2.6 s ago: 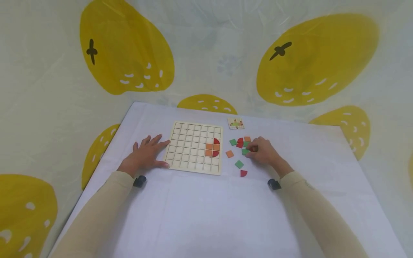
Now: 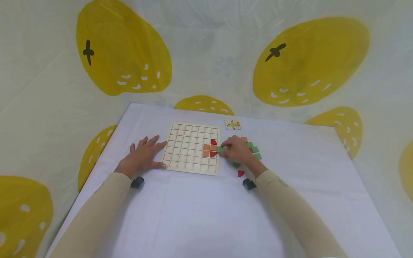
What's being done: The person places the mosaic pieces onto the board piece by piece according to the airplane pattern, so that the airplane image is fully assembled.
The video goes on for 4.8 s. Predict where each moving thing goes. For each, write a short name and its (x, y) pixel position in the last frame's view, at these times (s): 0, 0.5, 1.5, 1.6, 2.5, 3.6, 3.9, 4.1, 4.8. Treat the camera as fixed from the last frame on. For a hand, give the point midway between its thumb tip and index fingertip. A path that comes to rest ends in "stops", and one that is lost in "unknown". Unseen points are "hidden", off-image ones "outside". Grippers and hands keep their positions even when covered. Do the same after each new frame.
green square tile: (220, 149) (216, 149) (209, 150) (208, 149) (203, 148) (200, 147) stops
right hand: (224, 151) (220, 151) (213, 151) (212, 150) (207, 148) (204, 148) stops

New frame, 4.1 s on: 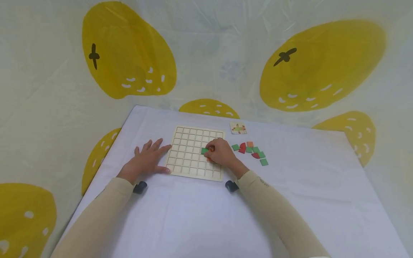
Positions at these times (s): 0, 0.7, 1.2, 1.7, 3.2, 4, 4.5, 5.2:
right hand: (208, 152) (208, 152) (208, 151) (207, 152) (226, 150) (243, 148) (241, 148) (238, 150)

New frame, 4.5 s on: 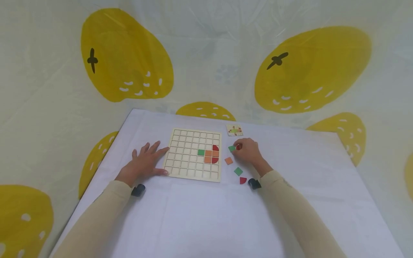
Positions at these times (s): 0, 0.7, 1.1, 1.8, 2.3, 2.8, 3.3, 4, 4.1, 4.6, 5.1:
green square tile: (232, 149) (229, 150) (229, 151) (226, 152) (224, 155) (220, 156) (216, 158) (211, 158) (210, 158) (207, 158) (204, 159)
right hand: (238, 149) (235, 151) (234, 153) (231, 154) (228, 156) (224, 158) (220, 160) (215, 160) (214, 160) (211, 160) (209, 160)

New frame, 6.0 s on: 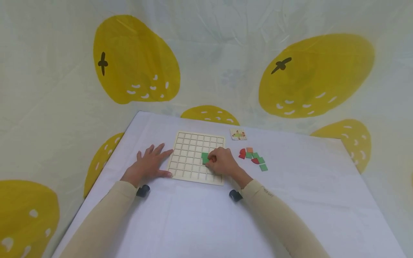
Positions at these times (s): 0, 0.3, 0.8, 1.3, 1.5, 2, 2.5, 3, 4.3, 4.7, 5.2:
right hand: (210, 162) (209, 163) (209, 163) (208, 164) (208, 164) (209, 164) (210, 161) (226, 157) (255, 155) stops

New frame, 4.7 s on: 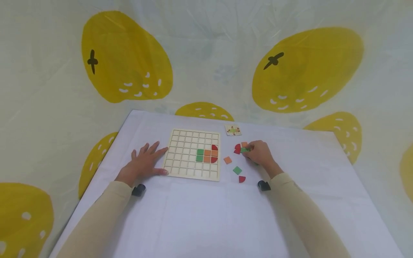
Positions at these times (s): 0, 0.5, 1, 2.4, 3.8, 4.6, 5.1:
green square tile: (244, 150) (243, 151) (243, 150) (227, 153) (213, 154) (206, 153) (202, 153)
right hand: (249, 151) (248, 152) (249, 152) (232, 154) (217, 156) (210, 156) (207, 155)

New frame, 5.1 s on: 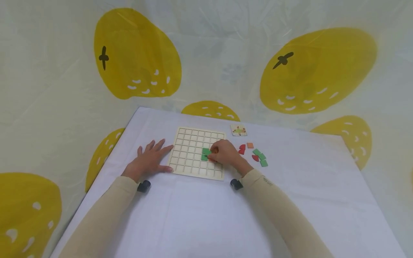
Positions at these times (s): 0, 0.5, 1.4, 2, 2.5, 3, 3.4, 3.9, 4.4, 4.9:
green square tile: (208, 152) (205, 152) (202, 151) stops
right hand: (212, 154) (210, 154) (206, 153) (204, 152) (203, 152) (203, 151) (202, 151) (204, 150) (224, 156) (247, 168)

